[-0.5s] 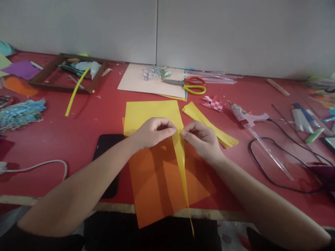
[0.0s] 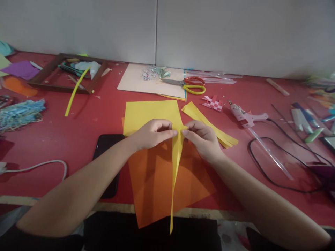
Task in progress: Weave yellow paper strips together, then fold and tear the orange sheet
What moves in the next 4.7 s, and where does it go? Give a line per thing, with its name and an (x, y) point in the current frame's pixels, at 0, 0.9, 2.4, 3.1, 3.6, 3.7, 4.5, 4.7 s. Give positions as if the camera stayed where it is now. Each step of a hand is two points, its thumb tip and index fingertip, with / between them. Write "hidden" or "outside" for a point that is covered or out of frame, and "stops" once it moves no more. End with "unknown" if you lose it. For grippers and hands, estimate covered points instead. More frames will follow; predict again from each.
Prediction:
yellow paper strip: (176, 159) (177, 154) (177, 147) (180, 146) (178, 144) (178, 143) (182, 143) (183, 145)

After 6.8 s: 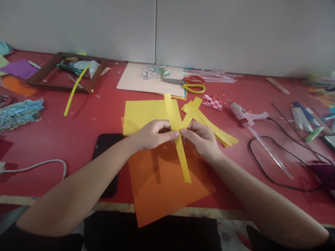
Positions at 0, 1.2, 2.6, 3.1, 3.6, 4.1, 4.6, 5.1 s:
yellow paper strip: (179, 138) (182, 135) (180, 133) (180, 131) (179, 128) (179, 125) (179, 124) (178, 121)
left hand: (180, 136)/(174, 138) (181, 132)/(179, 136) (182, 137)/(176, 140) (182, 135)/(181, 134) (184, 138)/(180, 142) (180, 131)/(168, 137) (183, 138)/(177, 144) (183, 137)/(175, 142)
right hand: (180, 129)/(182, 135) (183, 126)/(190, 135) (181, 130)/(188, 139) (183, 127)/(189, 137) (182, 128)/(187, 137) (182, 129)/(190, 138) stops

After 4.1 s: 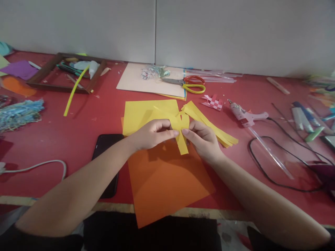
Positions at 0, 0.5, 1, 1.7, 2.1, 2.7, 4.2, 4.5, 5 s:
yellow paper strip: (178, 125) (179, 124) (178, 122) (176, 121) (176, 119) (169, 119) (205, 110) (204, 120) hidden
yellow paper sheet: (151, 114) (151, 114) (151, 114) (151, 114) (151, 114) (151, 114) (151, 114) (151, 114) (156, 117)
left hand: (180, 132)/(168, 137) (183, 138)/(177, 145) (183, 137)/(175, 142) (183, 135)/(173, 141) (180, 131)/(172, 141) (184, 143)/(179, 145) (167, 117)/(164, 122) (158, 112)/(157, 114) (154, 118)/(138, 105)
right hand: (182, 129)/(190, 138) (184, 127)/(191, 136) (182, 129)/(190, 138) (182, 127)/(186, 136) (185, 125)/(188, 134) (177, 132)/(188, 142) (211, 116)/(206, 120) (214, 119)/(208, 120) (179, 138)/(177, 122)

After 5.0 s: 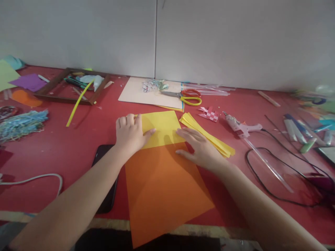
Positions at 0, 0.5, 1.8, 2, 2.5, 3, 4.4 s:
yellow paper sheet: (155, 129) (156, 139) (170, 148) (174, 152) (181, 158) (185, 154) (174, 158)
left hand: (153, 129)/(138, 116) (153, 130)/(140, 120) (160, 127)/(154, 111) (162, 132)/(164, 121) (160, 136)/(159, 136) (163, 139)/(160, 137) (168, 135)/(161, 139)
right hand: (178, 149)/(175, 133) (177, 146)/(173, 135) (201, 124)/(196, 120) (191, 130)/(193, 134) (193, 132)/(199, 130) (193, 135)/(199, 125) (182, 165)/(173, 171)

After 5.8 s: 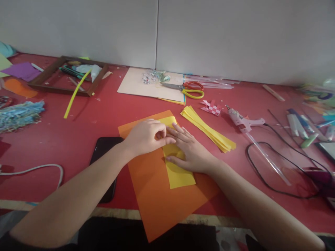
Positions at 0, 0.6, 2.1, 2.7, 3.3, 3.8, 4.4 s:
left hand: (174, 140)/(161, 139) (167, 144)/(161, 123) (165, 143)/(160, 128) (166, 143)/(160, 129) (169, 144)/(165, 127) (171, 143)/(167, 131) (171, 144)/(167, 130)
right hand: (167, 158)/(161, 133) (166, 159)/(161, 134) (165, 159)/(162, 134) (165, 160)/(161, 134) (166, 159)/(162, 134) (176, 143)/(170, 137) (175, 125)/(170, 120)

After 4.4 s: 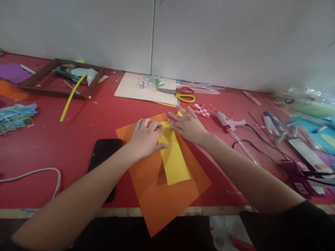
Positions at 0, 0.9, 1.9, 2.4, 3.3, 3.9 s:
yellow paper sheet: (172, 152) (172, 152) (172, 153) (172, 153) (171, 153) (165, 147)
left hand: (167, 144)/(163, 131) (167, 145)/(161, 130) (167, 146)/(161, 130) (167, 145)/(162, 129) (163, 138)/(154, 125) (160, 121)/(161, 118)
right hand: (171, 127)/(165, 122) (184, 167)/(177, 148) (171, 128)/(170, 121) (178, 145)/(173, 129) (164, 139)/(174, 136) (186, 121)/(173, 117)

